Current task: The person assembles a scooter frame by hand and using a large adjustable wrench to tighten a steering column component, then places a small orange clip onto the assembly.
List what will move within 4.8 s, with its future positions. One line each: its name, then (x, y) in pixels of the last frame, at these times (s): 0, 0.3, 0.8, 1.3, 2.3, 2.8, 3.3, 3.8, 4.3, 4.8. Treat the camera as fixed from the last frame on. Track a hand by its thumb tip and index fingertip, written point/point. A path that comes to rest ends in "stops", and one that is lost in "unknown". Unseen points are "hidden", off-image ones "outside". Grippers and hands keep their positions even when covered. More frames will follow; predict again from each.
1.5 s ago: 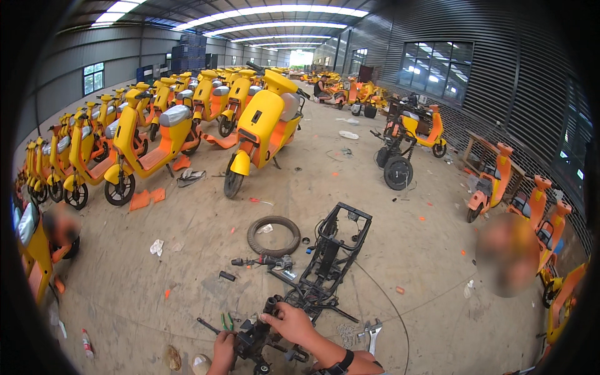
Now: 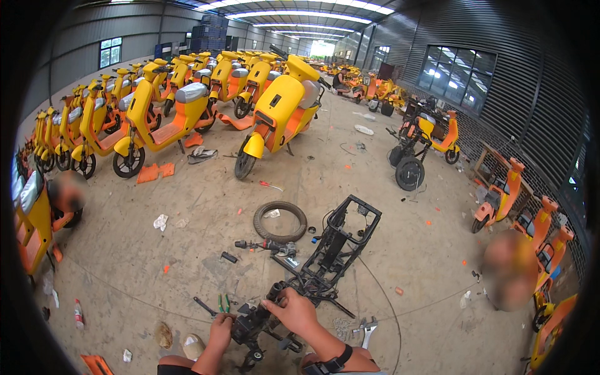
right hand: (266, 301)/(283, 300) (267, 303)/(279, 298) (266, 304)/(278, 305) (264, 303)/(283, 300) outside/(454, 357) outside/(477, 352) (337, 278)/(355, 278) (358, 270)/(368, 271) (380, 282)/(389, 277) (350, 281)/(352, 275)

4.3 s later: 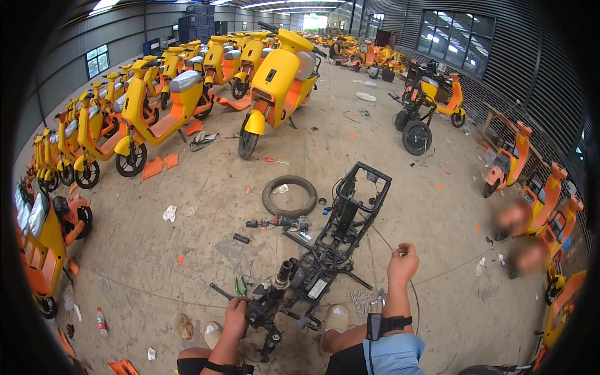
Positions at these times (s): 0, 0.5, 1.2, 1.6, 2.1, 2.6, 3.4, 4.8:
right hand: (395, 251)/(404, 246) (364, 252)/(365, 245) (290, 287)/(295, 271) (283, 285)/(290, 277) (282, 284)/(292, 278) (282, 286)/(293, 282) (279, 284)/(299, 285) (279, 285)/(292, 278)

